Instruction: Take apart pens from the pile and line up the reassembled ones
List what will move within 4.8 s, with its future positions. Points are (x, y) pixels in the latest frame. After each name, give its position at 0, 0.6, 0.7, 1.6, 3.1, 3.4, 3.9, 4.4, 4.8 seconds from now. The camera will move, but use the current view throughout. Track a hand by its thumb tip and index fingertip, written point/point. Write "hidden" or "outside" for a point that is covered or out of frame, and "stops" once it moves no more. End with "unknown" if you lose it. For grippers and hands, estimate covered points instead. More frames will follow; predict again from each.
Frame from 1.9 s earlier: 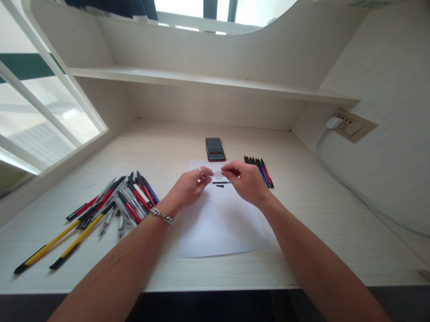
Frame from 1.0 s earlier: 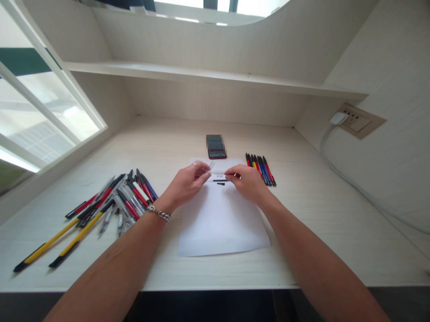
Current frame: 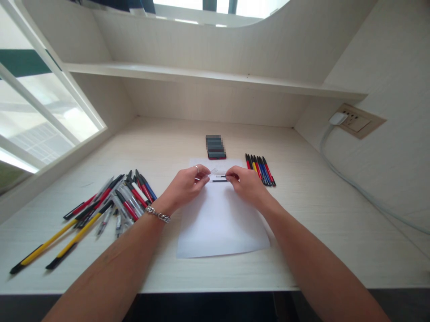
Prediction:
black ink refill: (220, 181) (220, 181) (220, 181) (220, 181) (233, 169) (232, 171) (221, 176) stops
right hand: (230, 177)/(225, 179) (228, 175)/(222, 177) (227, 176)/(221, 177) (231, 173)/(226, 172) (243, 168)/(237, 171) (241, 169)/(236, 172) (230, 174)/(224, 177) (232, 175)/(226, 178) (228, 170)/(227, 163)

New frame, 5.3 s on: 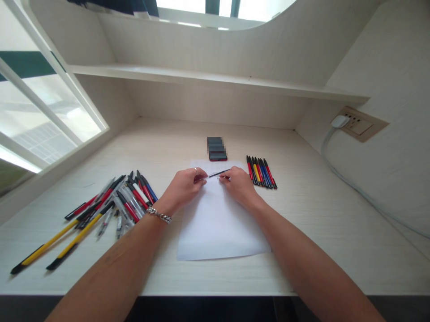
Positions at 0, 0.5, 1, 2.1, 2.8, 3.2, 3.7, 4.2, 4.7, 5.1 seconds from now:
clear retractable pen (main barrel): (203, 179) (202, 179) (202, 179) (200, 178) (200, 177) (199, 178) (201, 179) (202, 179) (216, 179) (218, 179)
clear pen front barrel: (223, 176) (223, 176) hidden (234, 172) (236, 171) (239, 169) (235, 172) (231, 175) (228, 177) hidden
right hand: (222, 177)/(219, 178) (234, 173)/(230, 174) (240, 171)/(235, 172) (230, 171)/(227, 169) (237, 171)/(233, 170) (244, 169)/(240, 167) (240, 172)/(235, 171) (238, 174)/(232, 174) (233, 177)/(228, 178) (231, 175)/(227, 178)

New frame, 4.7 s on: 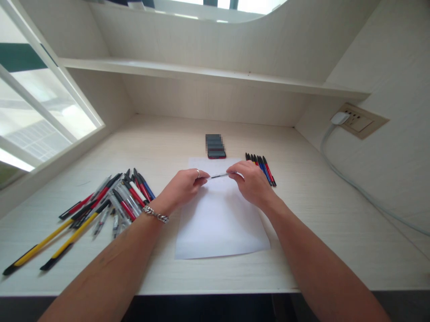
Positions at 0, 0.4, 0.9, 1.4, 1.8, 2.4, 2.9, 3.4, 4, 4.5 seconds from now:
left hand: (205, 180)/(210, 179) (205, 180)/(210, 177) (206, 178)/(210, 177) (207, 179)/(211, 178) (207, 180)/(211, 178) (207, 180)/(211, 180) (207, 180)/(211, 180) (206, 179)/(211, 179) (217, 185)/(218, 180) (218, 184)/(219, 179)
right hand: (232, 174)/(227, 176) (231, 173)/(226, 175) (229, 178)/(227, 172) (229, 174)/(227, 179) (231, 177)/(226, 176) (228, 179)/(224, 176) (226, 179)/(223, 177) (227, 180)/(224, 185) (223, 184)/(221, 184) (222, 184)/(217, 184)

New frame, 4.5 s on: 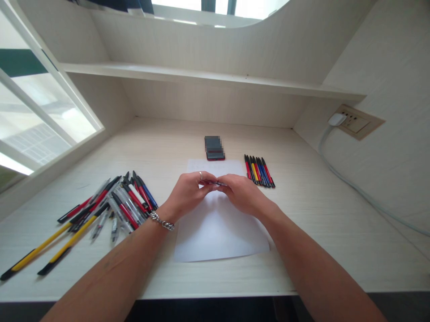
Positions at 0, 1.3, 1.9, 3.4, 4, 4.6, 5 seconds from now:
clear retractable pen (main barrel): (217, 184) (261, 169) (245, 161) (245, 159) (242, 173) (237, 176) (239, 171)
left hand: (217, 186)/(218, 181) (210, 192)/(214, 188) (211, 188)/(213, 181) (208, 183)/(209, 183) (223, 189)/(224, 183) (225, 193)/(227, 189) (228, 194)/(229, 191)
right hand: (221, 186)/(215, 186) (273, 143)/(261, 159) (238, 155)/(241, 159) (241, 146)/(233, 162) (254, 147)/(242, 170) (246, 151)/(241, 171) (261, 148)/(243, 169)

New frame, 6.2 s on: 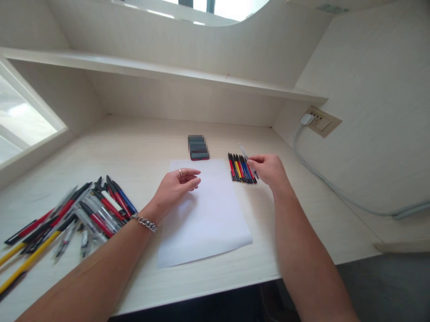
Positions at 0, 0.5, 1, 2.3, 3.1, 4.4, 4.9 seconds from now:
clear retractable pen (main barrel): (250, 163) (255, 170) (255, 170) (251, 168) stops
yellow pen with black grip: (9, 256) (9, 256) (9, 256) (9, 256) outside (200, 181) (199, 181)
left hand: (201, 180)/(201, 174) (203, 185)/(203, 182) (202, 186)/(203, 182) (162, 177)/(164, 179) (5, 258)/(7, 262) (200, 182)/(199, 182) (196, 180)/(194, 175)
right hand: (248, 162)/(247, 161) (254, 168)/(254, 169) (254, 169)/(253, 171) (206, 186)/(205, 188) (204, 188)/(204, 189) (223, 172)/(221, 175) (224, 171)/(221, 174)

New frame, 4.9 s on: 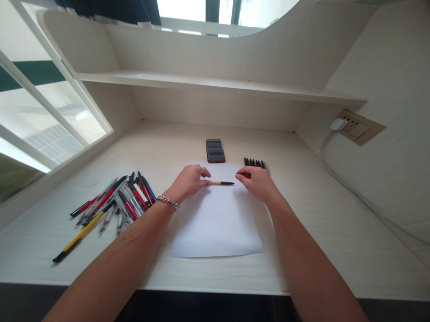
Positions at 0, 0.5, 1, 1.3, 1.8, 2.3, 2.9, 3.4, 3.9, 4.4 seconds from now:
left hand: (211, 181)/(210, 177) (190, 175)/(193, 174) (200, 179)/(200, 177) (205, 181)/(205, 175) (206, 181)/(208, 181) (207, 180)/(209, 180) (206, 180)/(205, 185) (208, 181)/(209, 182) stops
right hand: (239, 176)/(236, 178) (238, 177)/(234, 178) (229, 182)/(226, 181) (227, 178)/(224, 180) (223, 179)/(221, 180) (224, 174)/(224, 186) (224, 177)/(224, 184) (222, 177)/(222, 179) (222, 178)/(222, 180) (224, 174)/(223, 180)

